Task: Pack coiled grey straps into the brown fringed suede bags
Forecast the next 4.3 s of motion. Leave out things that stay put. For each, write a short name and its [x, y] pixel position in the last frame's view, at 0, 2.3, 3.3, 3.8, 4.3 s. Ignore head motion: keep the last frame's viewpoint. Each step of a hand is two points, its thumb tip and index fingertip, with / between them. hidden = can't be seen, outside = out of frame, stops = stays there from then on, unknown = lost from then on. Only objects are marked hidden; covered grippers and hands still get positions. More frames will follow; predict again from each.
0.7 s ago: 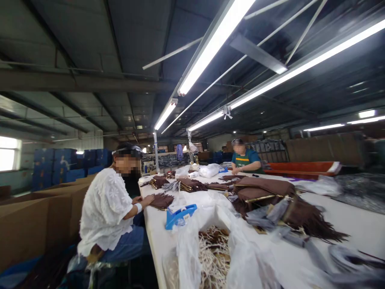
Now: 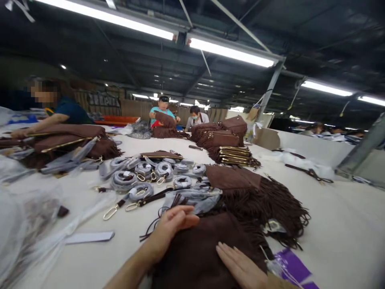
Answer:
brown fringed suede bag: [202, 253] [76, 132] stops
left hand: [186, 216]/[194, 213] [167, 209]/[170, 208] unknown
right hand: [243, 278]/[220, 252] [124, 140]/[129, 142] [224, 191]/[213, 183] [218, 195]/[212, 195] [220, 193]/[217, 197]

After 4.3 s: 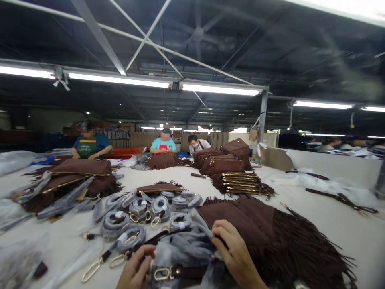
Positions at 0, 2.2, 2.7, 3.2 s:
brown fringed suede bag: [239, 222] hidden outside outside
left hand: [154, 256]/[157, 252] outside [62, 287]/[64, 277] [64, 273]/[68, 280]

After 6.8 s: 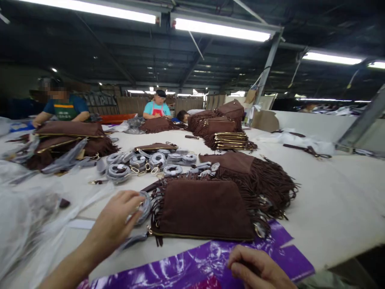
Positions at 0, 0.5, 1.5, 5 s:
brown fringed suede bag: [203, 209] [205, 204] [196, 200] [202, 208]
left hand: [142, 213]/[147, 207] [180, 208]/[182, 215] [206, 222]/[214, 226] [136, 206]/[150, 194]
right hand: [230, 266]/[231, 275] [237, 269]/[239, 281] [226, 211]/[232, 222] [228, 220]/[221, 223]

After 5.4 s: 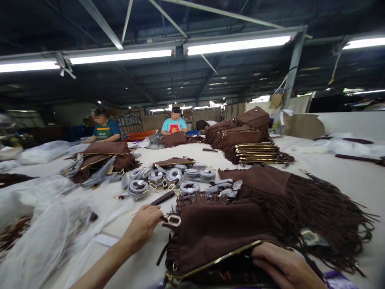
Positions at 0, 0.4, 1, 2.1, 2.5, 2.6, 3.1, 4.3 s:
brown fringed suede bag: [221, 234] [217, 228] [213, 228] stops
coiled grey strap with gold clasps: [150, 218] [195, 217] [206, 226] [205, 229] [207, 232] [207, 232] [208, 234] [207, 237]
left hand: [161, 217]/[163, 223] [222, 209]/[224, 216] [243, 229]/[250, 226] [257, 224]/[252, 240] [254, 233]/[255, 238] [255, 234]/[252, 238] [254, 240]/[254, 247] [252, 244]/[250, 250]
right hand: [257, 259]/[254, 267] [252, 242]/[250, 244] [247, 229]/[247, 234] [256, 231]/[252, 235] [266, 229]/[262, 234] [265, 230]/[259, 232] [256, 231]/[257, 238] [256, 239]/[254, 250]

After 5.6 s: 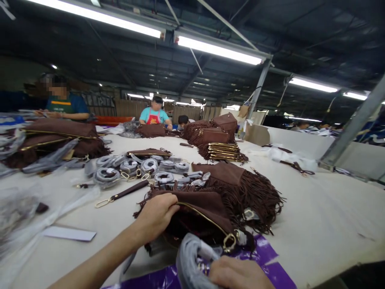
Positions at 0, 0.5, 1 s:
brown fringed suede bag: [192, 213] [192, 217] [180, 215]
left hand: [176, 206]/[176, 214] [182, 216]/[183, 227] [122, 238]/[132, 242]

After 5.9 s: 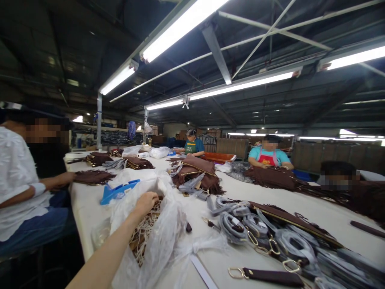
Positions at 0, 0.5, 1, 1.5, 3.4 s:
brown hang tag with white string: [158, 201] [176, 180] hidden hidden hidden
left hand: [162, 198]/[158, 201] [182, 170]/[178, 173] unknown

